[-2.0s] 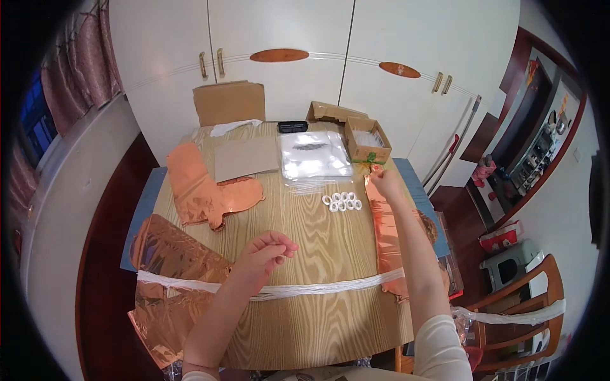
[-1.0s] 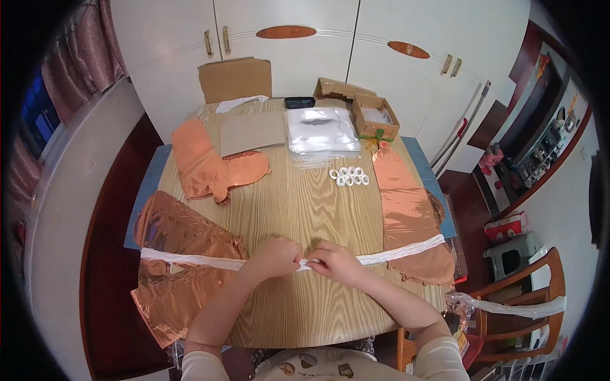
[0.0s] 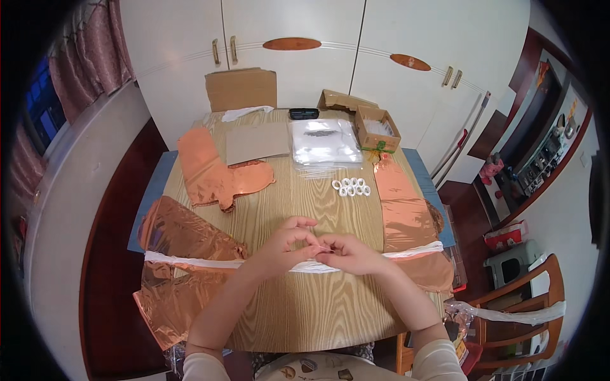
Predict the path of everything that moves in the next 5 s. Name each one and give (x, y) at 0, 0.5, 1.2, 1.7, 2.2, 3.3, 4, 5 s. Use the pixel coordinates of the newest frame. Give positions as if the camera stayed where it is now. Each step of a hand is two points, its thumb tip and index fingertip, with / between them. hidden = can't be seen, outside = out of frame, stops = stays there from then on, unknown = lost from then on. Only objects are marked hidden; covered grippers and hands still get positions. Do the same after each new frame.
white string strand: (317, 250) (306, 229) (310, 238) (302, 234) (311, 239) (308, 227) (308, 230) (316, 237)
left hand: (316, 251)/(316, 249) (279, 219)/(284, 216) (297, 233)/(302, 224) (291, 230)/(298, 236) (302, 235)/(303, 240) (300, 234)/(308, 234) (302, 234)/(310, 232) (311, 246)/(318, 240)
right hand: (318, 259)/(314, 255) (322, 237)/(317, 247) (318, 246)/(317, 250) (313, 249)/(313, 250) (317, 241)/(314, 246) (312, 255)/(310, 256) (319, 246)/(314, 242) (325, 232)/(326, 229)

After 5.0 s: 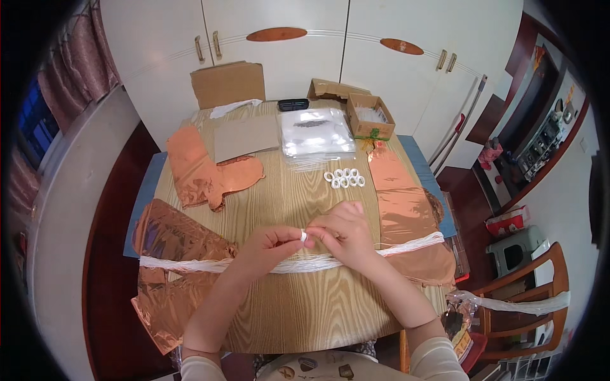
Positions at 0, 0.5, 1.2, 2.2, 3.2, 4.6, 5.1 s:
white string strand: (304, 235) (294, 224) (302, 232) (300, 234) (303, 233) (334, 178) (334, 174)
left hand: (300, 244)/(308, 238) (289, 233)/(299, 224) (301, 244)/(303, 238) (292, 236)/(302, 235) (304, 242)/(309, 238) (276, 217)/(277, 208) (268, 217)/(270, 210)
right hand: (314, 230)/(314, 226) (301, 234)/(296, 227) (304, 235)/(316, 230) (311, 223)/(307, 221) (311, 232)/(313, 227) (337, 175)/(335, 176) (337, 174)/(336, 172)

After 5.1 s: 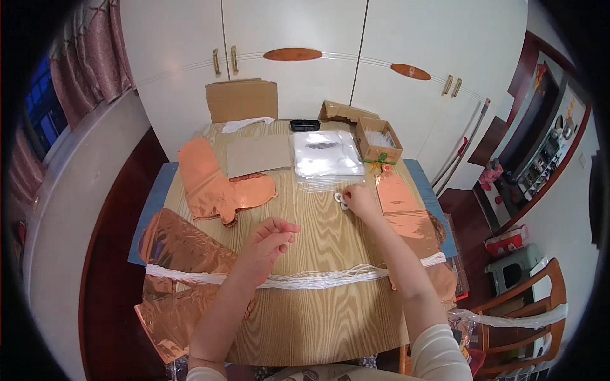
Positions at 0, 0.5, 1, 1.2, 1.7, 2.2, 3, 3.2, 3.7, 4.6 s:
white string strand: hidden hidden hidden hidden (317, 261) (316, 261) (310, 247) (304, 235) (307, 236) (308, 256)
left hand: (287, 234)/(289, 228) (285, 233)/(286, 227) (299, 257)/(299, 256) (301, 266)/(300, 263) (309, 266)/(307, 262) (288, 275)/(283, 273) (292, 238)/(297, 239) (270, 215)/(277, 210) (276, 218)/(289, 223) (294, 252)/(302, 251)
right hand: (347, 195)/(346, 193) (347, 207)/(343, 194) (328, 261)/(322, 257) (325, 268)/(326, 265) (326, 263)/(327, 258) (340, 256)/(337, 247) (320, 258)/(316, 267) (319, 255)/(317, 266) (318, 259)/(316, 267) (317, 258)/(312, 261)

